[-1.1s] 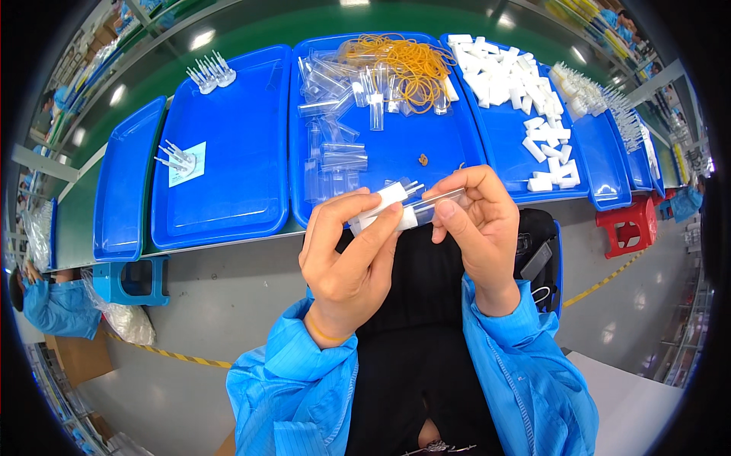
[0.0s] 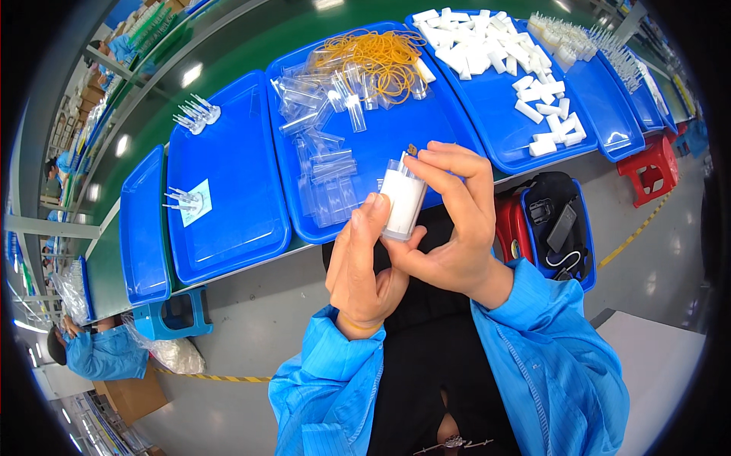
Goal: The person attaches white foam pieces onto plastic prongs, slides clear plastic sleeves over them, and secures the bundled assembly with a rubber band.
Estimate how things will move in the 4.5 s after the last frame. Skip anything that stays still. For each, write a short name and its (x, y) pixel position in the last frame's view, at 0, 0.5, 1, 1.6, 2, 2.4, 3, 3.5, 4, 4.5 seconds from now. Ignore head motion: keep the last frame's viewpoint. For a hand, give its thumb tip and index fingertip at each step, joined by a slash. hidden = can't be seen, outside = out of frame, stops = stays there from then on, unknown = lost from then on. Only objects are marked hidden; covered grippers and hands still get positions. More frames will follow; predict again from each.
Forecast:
bundle of white foam prongs in clear sleeves: (401, 201) (409, 231) (416, 246) (417, 243) (418, 246) (391, 243) (360, 238) (341, 208) (333, 211) (376, 224)
yellow rubber band: hidden hidden hidden hidden hidden hidden hidden (411, 89) (341, 229) (381, 222)
left hand: (416, 224)/(350, 202) (400, 254)/(378, 215) (413, 269)/(402, 231) (413, 269)/(401, 229) (416, 273)/(404, 233) (386, 269)/(376, 235) (357, 260)/(344, 231) (320, 229)/(318, 191) (296, 243)/(304, 191) (385, 247)/(369, 224)
right hand: (399, 226)/(409, 163) (448, 210)/(461, 162) (449, 227)/(452, 231) (446, 224)/(458, 237) (446, 236)/(463, 248) (450, 158)/(441, 148) (411, 93)/(406, 89) (431, 91)/(400, 88) (407, 210)/(398, 187) (407, 237)/(373, 179)

